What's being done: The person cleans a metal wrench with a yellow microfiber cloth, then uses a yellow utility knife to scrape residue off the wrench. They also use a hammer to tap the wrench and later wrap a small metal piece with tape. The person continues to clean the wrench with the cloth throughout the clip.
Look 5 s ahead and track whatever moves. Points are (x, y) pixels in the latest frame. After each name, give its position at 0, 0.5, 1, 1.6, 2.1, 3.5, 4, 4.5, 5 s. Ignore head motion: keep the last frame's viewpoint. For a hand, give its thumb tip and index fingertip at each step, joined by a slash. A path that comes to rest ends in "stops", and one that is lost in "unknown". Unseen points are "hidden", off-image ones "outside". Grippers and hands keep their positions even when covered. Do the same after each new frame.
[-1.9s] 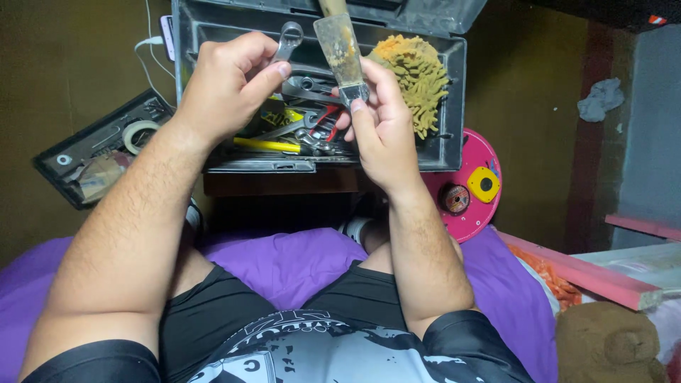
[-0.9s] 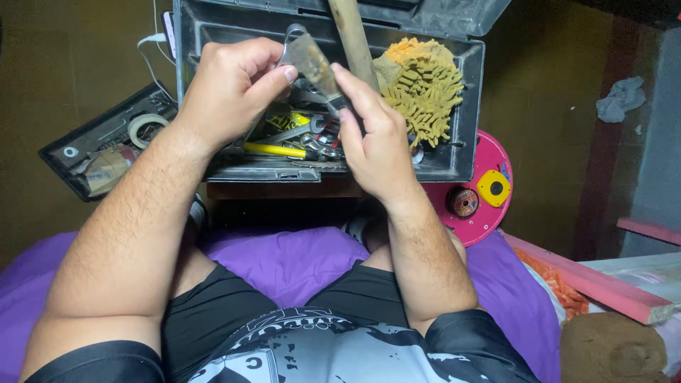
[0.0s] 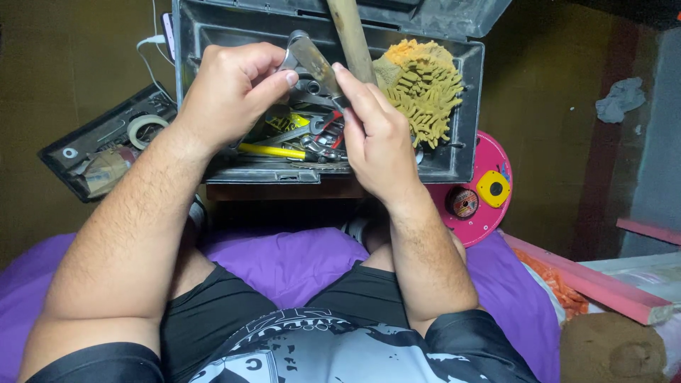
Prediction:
large metal ring wrench: (287, 64) (288, 62) (253, 66) (269, 59) (261, 79) (268, 53) (281, 60) (281, 83) (281, 83)
metal putty knife: (338, 99) (345, 104) (355, 114) (353, 116) (340, 115) (340, 110) (340, 111) stops
yellow utility knife: (271, 151) (271, 151) (271, 151) (271, 151) (300, 153) (281, 77) (286, 83) (296, 94) (296, 94)
small silver combination wrench: (292, 134) (292, 134) (292, 134) (292, 134) hidden (262, 56) (299, 49) (300, 57) (300, 57)
blue-capped screwdriver: hidden hidden (275, 108) (275, 108) (275, 108) (296, 62) (274, 77) (252, 92) (252, 92)
chrome ratchet handle: hidden hidden hidden hidden (308, 108) (308, 108) (308, 108) (303, 145) (309, 141)
left hand: (293, 75)/(284, 86) (291, 72)/(290, 79) (260, 28)/(267, 45) (260, 72)/(267, 30) (283, 145)/(297, 143) (281, 92)/(271, 65) (289, 97)/(276, 55) (277, 158)/(280, 165) (276, 157)/(288, 153)
right hand: (349, 109)/(338, 69) (357, 116)/(342, 76) (368, 139)/(359, 108) (360, 139)/(353, 119) (337, 133)/(331, 132) (342, 132)/(335, 125) (318, 146)/(307, 144) (343, 135)/(330, 136) (344, 141)/(330, 142)

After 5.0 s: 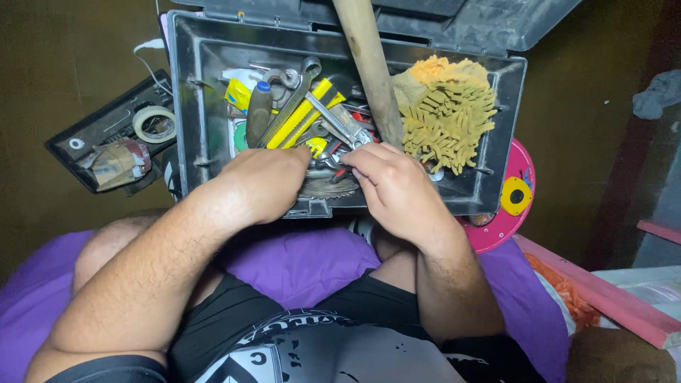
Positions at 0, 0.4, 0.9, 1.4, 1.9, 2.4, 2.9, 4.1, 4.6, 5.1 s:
metal putty knife: (361, 138) (361, 140) (360, 141) (364, 139) (364, 141) (364, 144) (363, 142) (402, 125) stops
chrome ratchet handle: (320, 173) (327, 168) (327, 167) (333, 157) (330, 154) (329, 152) (329, 152) hidden hidden hidden
left hand: (285, 178)/(297, 170) (282, 179)/(300, 164) (289, 186)/(299, 175) (312, 162)/(338, 139) (310, 161)/(333, 144) (314, 190)/(314, 196) (312, 181)/(306, 195) (303, 219)/(301, 181) (303, 220)/(300, 169) (316, 208)/(316, 162)
right hand: (359, 169)/(343, 168) (356, 168)/(342, 168) (353, 167)/(340, 169) (355, 161)/(343, 159) (365, 152)/(347, 150) (373, 147)/(353, 147) (366, 148)/(351, 146) (295, 198)/(285, 175) (291, 209)/(286, 169) (310, 209)/(312, 163)

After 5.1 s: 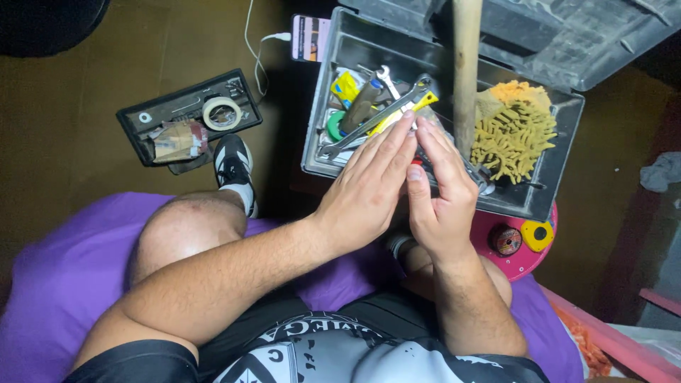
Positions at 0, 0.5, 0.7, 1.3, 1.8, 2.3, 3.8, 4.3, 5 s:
left hand: (404, 176)/(418, 133) (401, 171)/(424, 132) (367, 145)/(384, 97) (200, 115)/(201, 73) (205, 156)/(211, 125) (235, 126)/(240, 109) (243, 124)/(244, 125) (240, 113)/(243, 107) (251, 120)/(249, 98)
right hand: (413, 167)/(421, 128) (405, 178)/(425, 138) (366, 206)/(384, 169) (220, 170)/(209, 132) (212, 165)/(205, 124) (216, 151)/(219, 115) (223, 157)/(227, 132) (223, 159)/(227, 140) (217, 161)/(221, 144)

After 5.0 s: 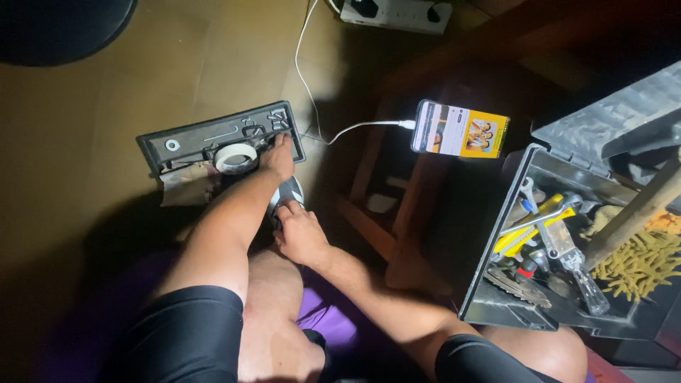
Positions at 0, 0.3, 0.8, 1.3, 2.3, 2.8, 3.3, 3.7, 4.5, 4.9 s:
thin metal pin: hidden hidden hidden hidden hidden hidden hidden (300, 151) (413, 237) (575, 282)
left hand: (290, 162)/(288, 137) (287, 149)/(284, 132) (280, 156)/(269, 147) (270, 172)/(270, 162) (296, 160)/(290, 137) (291, 155)/(293, 141) (296, 147)/(296, 147) (302, 151)/(303, 148) (420, 225)/(416, 213) (581, 278)/(580, 275)
right hand: (276, 237)/(279, 216) (277, 240)/(279, 218) (274, 237)/(275, 213) (272, 239)/(273, 215) (270, 244)/(271, 227) (270, 244)/(272, 225) (274, 243)/(277, 219) (273, 231)/(285, 188) (428, 262)/(429, 244) (571, 301)/(569, 291)

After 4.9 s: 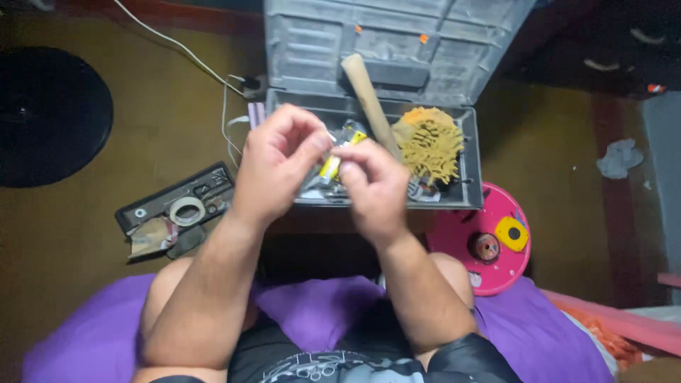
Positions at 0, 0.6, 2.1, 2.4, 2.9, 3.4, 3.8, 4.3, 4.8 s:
large metal ring wrench: (332, 152) (321, 136) (372, 122) (375, 123) (376, 127) (380, 131) (366, 114) (360, 117) (352, 120)
thin metal pin: (331, 140) (385, 155) (417, 116) (411, 117) (410, 123) (411, 126) (424, 120) (402, 107) (382, 111)
left hand: (328, 133)/(328, 132) (323, 152)/(314, 144) (381, 126)/(389, 120) (386, 126)/(394, 121) (387, 129)/(395, 122) (390, 134)/(398, 127) (372, 119)/(378, 119) (366, 121)/(375, 118) (355, 123)/(364, 113)
right hand: (343, 161)/(333, 151) (387, 156)/(384, 136) (445, 121)/(436, 120) (434, 116)/(424, 121) (433, 118)/(420, 126) (436, 116)/(420, 128) (460, 125)/(445, 124) (426, 110)/(409, 105) (403, 112)/(386, 117)

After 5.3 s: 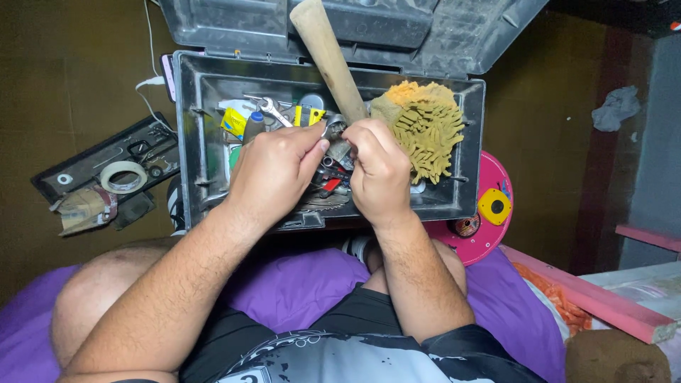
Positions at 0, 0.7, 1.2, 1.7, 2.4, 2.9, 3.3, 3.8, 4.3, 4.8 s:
large metal ring wrench: (319, 140) (318, 136) (319, 137) (318, 135) (319, 137) (318, 136) (319, 137) (316, 133) (317, 135) (310, 125)
left hand: (319, 144)/(331, 133) (317, 139)/(329, 128) (318, 142)/(331, 131) (318, 138)/(329, 130) (318, 140)/(330, 129) (317, 140)/(328, 130) (317, 140)/(328, 133) (315, 138)/(325, 123) (316, 140)/(326, 126) (312, 133)/(319, 118)
right hand: (365, 131)/(341, 137) (368, 135)/(348, 139) (366, 135)/(346, 143) (364, 133)/(346, 140) (364, 131)/(343, 136) (357, 131)/(339, 137) (343, 136)/(334, 134) (344, 136)/(335, 134) (350, 133)/(337, 133) (371, 126)/(355, 125)

